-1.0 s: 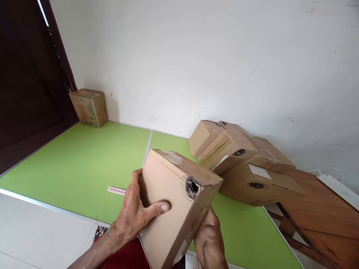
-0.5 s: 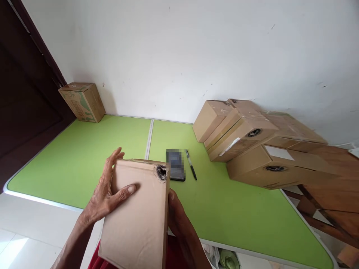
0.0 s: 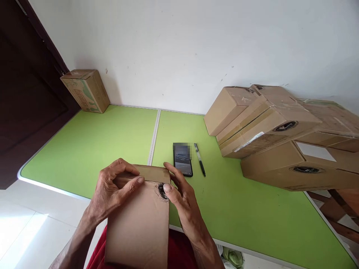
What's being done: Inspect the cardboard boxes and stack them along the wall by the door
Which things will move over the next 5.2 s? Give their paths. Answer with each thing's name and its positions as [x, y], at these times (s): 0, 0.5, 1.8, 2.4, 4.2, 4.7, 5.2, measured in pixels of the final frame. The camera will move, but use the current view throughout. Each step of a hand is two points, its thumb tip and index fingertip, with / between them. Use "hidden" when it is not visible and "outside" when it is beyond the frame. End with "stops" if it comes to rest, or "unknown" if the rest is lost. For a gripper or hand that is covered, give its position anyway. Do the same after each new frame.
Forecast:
taped cardboard box with torn corner: [139, 220] [143, 222] [143, 218] [143, 221] [109, 156] [91, 132] [101, 132]
black and clear pen: [200, 160] [200, 160] [244, 204] [201, 231] [200, 165] stops
left hand: [143, 177]/[139, 178] [157, 194]/[145, 183] [127, 190]/[134, 160] [124, 194]/[130, 161] [92, 176]/[60, 146] [86, 144]/[75, 133] [79, 134]/[86, 128]
right hand: [167, 182]/[165, 164] [163, 200]/[168, 169] [213, 184]/[209, 180] [178, 206]/[171, 199] [109, 198]/[137, 155] [96, 141]/[100, 130] [102, 159]/[118, 137]

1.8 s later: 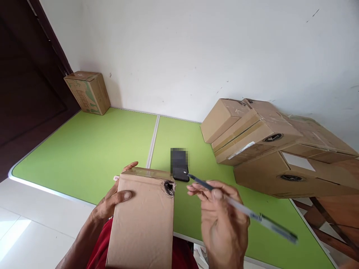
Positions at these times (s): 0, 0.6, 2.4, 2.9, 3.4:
taped cardboard box with torn corner: [143, 220] [143, 224] [114, 157] [93, 133] [102, 133]
black and clear pen: [241, 207] [202, 231] [199, 170] stops
left hand: [129, 192]/[134, 163] [126, 195]/[130, 163] [99, 176]/[66, 144] [88, 144]/[77, 133] [80, 134]/[86, 128]
right hand: [212, 188]/[208, 185] [179, 209]/[174, 201] [109, 199]/[141, 157] [98, 141]/[102, 131] [101, 160]/[119, 139]

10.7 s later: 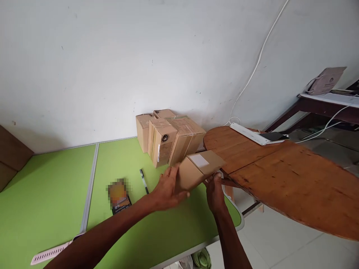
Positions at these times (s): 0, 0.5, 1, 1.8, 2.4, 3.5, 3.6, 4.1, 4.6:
flat cardboard box with white label: [197, 170] outside outside outside outside outside outside outside outside
black and clear pen: [144, 181] [144, 181] [144, 181] [144, 181] [144, 181] [144, 181] [144, 181] [143, 186] [132, 224]
left hand: [193, 196]/[182, 163] outside/[86, 205] outside/[44, 254] outside/[5, 264] outside/[38, 236] [46, 258]/[54, 247] [54, 255]/[61, 240] outside/[79, 245] [56, 265]/[69, 238]

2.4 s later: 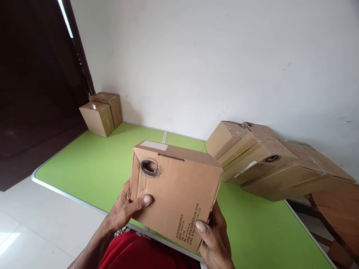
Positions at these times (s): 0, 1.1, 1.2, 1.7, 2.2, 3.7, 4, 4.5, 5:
flat cardboard box with white label: [174, 194] [156, 227] [158, 229] [177, 232] [173, 213] [172, 217] [143, 196] stops
black and clear pen: [211, 189] [211, 189] [211, 189] [211, 189] [257, 215] [225, 177] [214, 189] [203, 196] [203, 196]
left hand: [151, 196]/[149, 176] [153, 193]/[147, 188] [155, 195]/[150, 187] [165, 218]/[159, 199] [162, 202]/[157, 190] [160, 206]/[154, 189] [135, 190]/[128, 184] [135, 190]/[130, 186] [132, 190]/[128, 182]
right hand: [198, 215]/[193, 180] [159, 200]/[166, 190] [161, 202]/[169, 191] [213, 201]/[215, 206] [221, 204]/[221, 204] [216, 189]/[208, 191] [212, 200]/[212, 206] [201, 197]/[208, 200] [182, 192]/[187, 193]

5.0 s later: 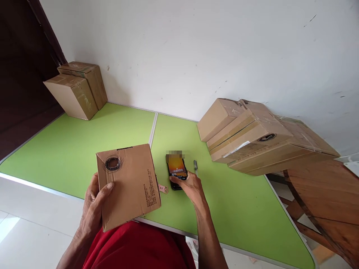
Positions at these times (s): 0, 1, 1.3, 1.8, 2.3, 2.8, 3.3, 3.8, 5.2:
flat cardboard box with white label: [128, 185] [133, 191] [128, 188] [129, 189] [137, 188] [138, 194] [140, 190] [123, 133] [65, 107]
black smartphone: [177, 169] hidden hidden [149, 210] [193, 184] [188, 181] stops
left hand: [114, 181]/[112, 171] [138, 185]/[136, 174] [134, 185]/[134, 175] [134, 188]/[131, 175] [122, 183]/[120, 172] [128, 187]/[129, 174] [130, 184]/[130, 173] [137, 156]/[120, 141] [70, 119]/[63, 116]
right hand: [171, 175]/[176, 174] [179, 195]/[148, 196] [176, 196]/[144, 208] [179, 192]/[142, 199] [195, 175]/[192, 177] [193, 177]/[193, 186] [176, 177]/[181, 172] [123, 155]/[128, 137] [73, 125]/[76, 119]

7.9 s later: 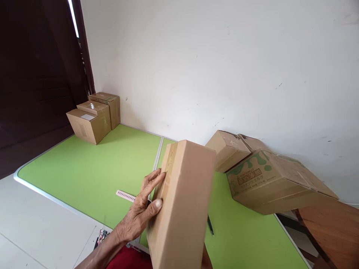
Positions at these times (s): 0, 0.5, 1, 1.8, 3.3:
long taped cardboard box with hole: [179, 205] [163, 208] [173, 197] [178, 213] [163, 231]
left hand: [160, 201]/[161, 172] [154, 210]/[155, 191] [154, 195]/[156, 181] [164, 239]/[153, 183] [163, 185]/[163, 180]

